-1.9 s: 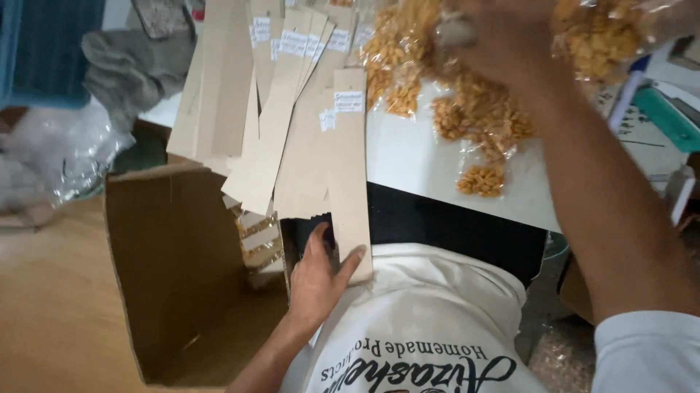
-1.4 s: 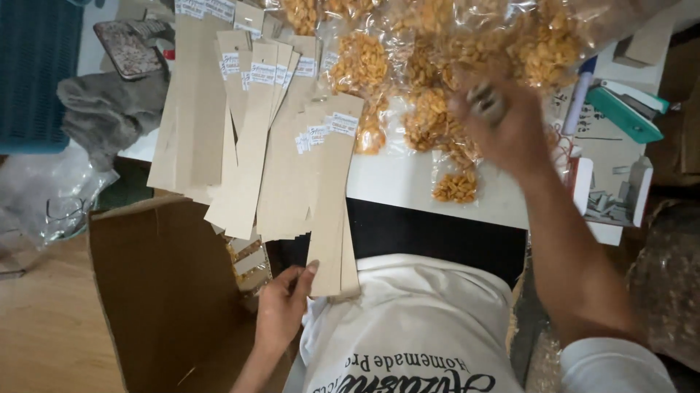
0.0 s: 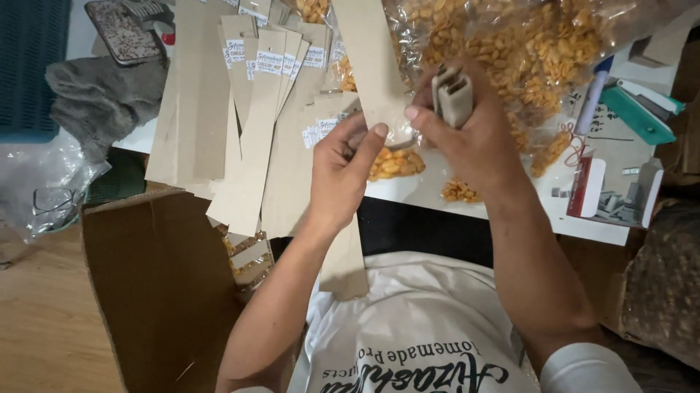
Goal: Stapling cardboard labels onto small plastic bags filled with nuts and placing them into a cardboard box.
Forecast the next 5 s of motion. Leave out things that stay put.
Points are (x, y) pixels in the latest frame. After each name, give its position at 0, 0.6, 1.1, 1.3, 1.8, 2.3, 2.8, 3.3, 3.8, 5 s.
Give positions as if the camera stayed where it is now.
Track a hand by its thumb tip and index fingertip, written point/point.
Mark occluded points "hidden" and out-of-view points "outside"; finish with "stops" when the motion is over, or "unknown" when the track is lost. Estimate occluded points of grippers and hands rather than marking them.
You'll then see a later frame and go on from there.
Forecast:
beige stapler: (453, 96) (434, 72) (402, 188) (408, 172) (409, 68) (477, 57) (412, 59) (433, 44) (447, 75) (443, 63)
labelled cardboard strip: (367, 49) (405, 55) (371, 47) (369, 49) (376, 45) (313, 40) (354, 43) (398, 47) (374, 44) (351, 40)
small bag of nuts: (395, 156) (401, 154) (371, 144) (380, 146) (386, 154) (361, 136) (379, 159) hidden hidden hidden
small bag of nuts: hidden hidden hidden hidden hidden (381, 87) (384, 134) (411, 142) (395, 138) (392, 160)
small bag of nuts: hidden hidden hidden hidden hidden hidden hidden hidden (455, 106) (389, 126)
left hand: (382, 129)/(393, 114) (391, 147)/(380, 119) (346, 104)/(372, 119) (367, 112)/(376, 132) (382, 134)/(387, 132) (346, 113)/(338, 104) (364, 110)/(373, 123) (394, 126)/(404, 118) (370, 102)/(365, 100) (363, 105)/(356, 98)
right hand: (410, 110)/(422, 93) (440, 56)/(409, 76) (386, 163)/(392, 160) (395, 143)/(403, 144) (415, 24)/(400, 79) (420, 73)/(429, 65) (380, 69)/(396, 62) (430, 28)/(446, 45) (421, 95)/(423, 67) (440, 56)/(454, 42)

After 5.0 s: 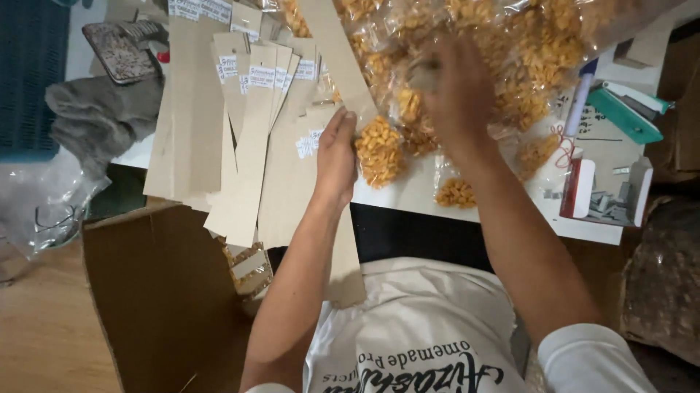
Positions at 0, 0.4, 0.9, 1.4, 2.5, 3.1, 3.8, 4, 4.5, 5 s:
beige stapler: (427, 74) (417, 87) (417, 89) (392, 79) (371, 51) (415, 33) (385, 74) (385, 67) (373, 56) (366, 60)
labelled cardboard strip: (337, 55) (327, 62) (353, 66) (342, 67) (323, 64) (317, 59) (341, 67) (343, 70) (338, 73) (336, 66)
small bag of nuts: (377, 136) (374, 142) (381, 149) (378, 159) hidden hidden hidden hidden hidden hidden
small bag of nuts: (409, 105) (409, 105) (403, 113) (377, 130) (368, 132) (364, 131) hidden hidden hidden hidden
small bag of nuts: hidden hidden hidden hidden hidden hidden (352, 111) (366, 122) (372, 120) (372, 125)
left hand: (350, 117)/(345, 110) (348, 123)/(340, 115) (334, 114)/(366, 111) (351, 119)/(363, 132) (342, 124)/(340, 154) (338, 113)/(338, 143) (320, 100)/(362, 99) (342, 108)/(358, 117) (346, 110)/(343, 140) (346, 118)/(356, 129)
right hand: (423, 67)/(435, 54) (397, 91)/(411, 50) (391, 109)/(402, 87) (368, 92)/(379, 94) (379, 3)/(359, 51) (406, 40)/(401, 15) (364, 97)/(372, 69) (363, 96)/(373, 55) (373, 6)/(360, 41) (347, 22)/(350, 56)

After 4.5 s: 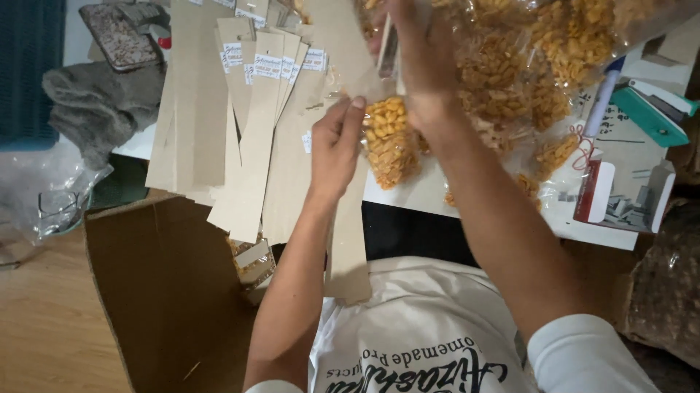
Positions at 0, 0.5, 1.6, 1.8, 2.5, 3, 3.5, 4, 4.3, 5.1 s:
beige stapler: (392, 46) (382, 50) (413, 40) (433, 28) (429, 40) (443, 3) (470, 50) (462, 180) (459, 170) outside
labelled cardboard strip: (352, 63) (350, 56) (390, 57) (398, 57) (381, 65) (382, 69) (386, 78) (331, 72) (336, 67) (359, 57)
small bag of nuts: hidden hidden hidden hidden (387, 85) (399, 104) (407, 115) (348, 94) (357, 92) (377, 96)
left hand: (360, 103)/(355, 135) (358, 112)/(368, 123) (387, 102)/(373, 138) (387, 106)/(400, 110) (353, 84)/(386, 91) (372, 91)/(387, 109) (384, 108)/(396, 93) (325, 88)/(307, 76) (333, 85)/(324, 72) (352, 70)/(347, 60)
right hand: outside/(378, 29) (365, 8)/(365, 45) outside/(393, 17) outside/(424, 28) (398, 64)/(400, 32) outside/(405, 27) (437, 41)/(426, 53) (436, 208)/(420, 166) (432, 181)/(434, 167) (495, 6)/outside

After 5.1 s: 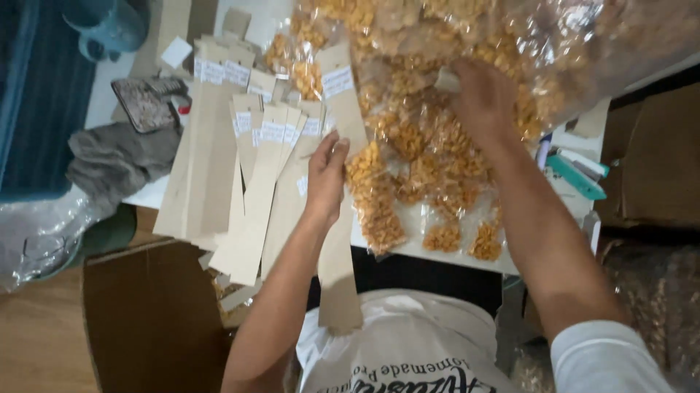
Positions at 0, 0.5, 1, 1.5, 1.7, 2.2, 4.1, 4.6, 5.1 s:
beige stapler: (448, 81) (405, 100) (399, 99) (438, 46) (408, 93) (383, 89) hidden hidden hidden
labelled cardboard strip: (350, 131) (369, 120) (379, 128) (350, 130) (361, 131) (374, 130) (263, 331) (287, 328) hidden
small bag of nuts: hidden (373, 143) (384, 155) (361, 152) (368, 155) hidden hidden hidden hidden
small bag of nuts: hidden hidden hidden hidden (391, 106) (377, 153) hidden hidden hidden
left hand: (345, 142)/(339, 131) (344, 128)/(357, 127) (377, 140)/(380, 147) (340, 136)/(337, 123) (342, 121)/(345, 119) (368, 136)/(371, 149) (270, 337)/(270, 325) (268, 302)/(273, 304) (245, 316)/(245, 308)
right hand: (453, 97)/(446, 69) (391, 119)/(389, 93) (414, 54)/(382, 85) (407, 63)/(419, 44) (382, 125)/(382, 102) (394, 43)/(372, 78) unknown

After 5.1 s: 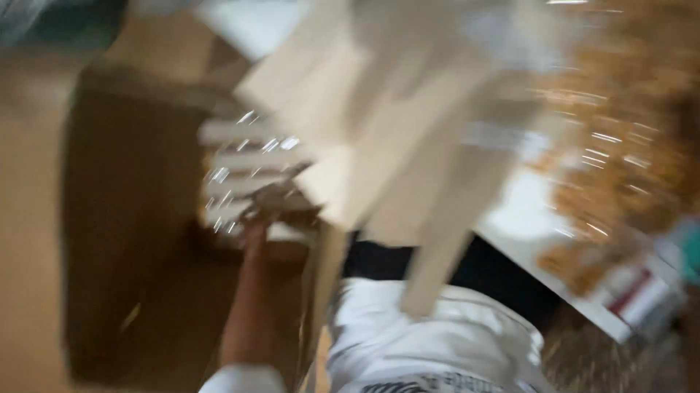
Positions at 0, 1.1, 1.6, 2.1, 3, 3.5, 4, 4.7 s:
beige stapler: hidden (595, 213) outside outside (624, 154) outside outside outside
labelled cardboard strip: (459, 202) (458, 190) (664, 33) outside outside (661, 40) (670, 45) (594, 11)
small bag of nuts: hidden (587, 182) (637, 243) outside (582, 178) hidden hidden hidden
small bag of nuts: hidden hidden hidden hidden hidden (630, 192) (636, 196) (571, 173)
left hand: (249, 211)/(250, 201) (429, 285)/(413, 273) (624, 193)/(630, 190) outside (585, 160)/(572, 166) (662, 144)/(647, 150) (663, 180)/(618, 188) (605, 145)/(558, 112)

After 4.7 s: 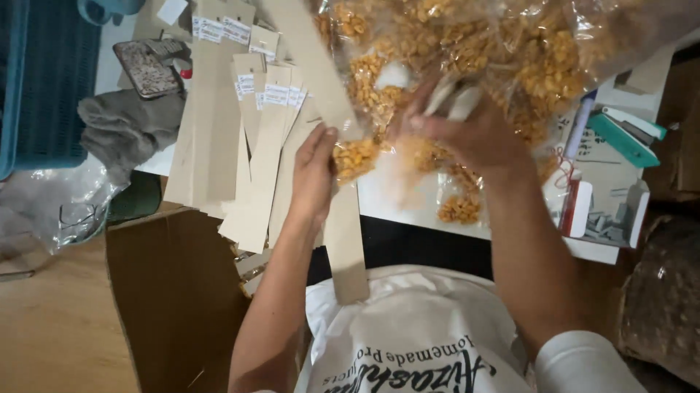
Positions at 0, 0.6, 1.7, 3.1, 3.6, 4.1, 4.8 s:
beige stapler: (453, 98) (445, 60) (474, 106) (411, 143) (422, 95) (413, 46) (400, 86)
labelled cardboard strip: (314, 60) (356, 67) (351, 65) (332, 78) (352, 71) (336, 53) (362, 60)
small bag of nuts: (413, 162) (386, 155) (391, 164) hidden hidden hidden hidden
small bag of nuts: hidden hidden hidden (400, 110) (381, 145) (381, 146) hidden
left hand: (332, 135)/(329, 124) (365, 130)/(381, 124) (369, 139)/(368, 126) (350, 124)/(359, 120) (359, 129)/(369, 140) (358, 127)/(365, 150) (352, 116)/(375, 121)
right hand: (416, 118)/(411, 116) (416, 55)/(410, 72) (482, 111)/(478, 64) (430, 115)/(423, 117) (414, 94)/(402, 101) (403, 45)/(414, 47) (384, 108)/(394, 77)

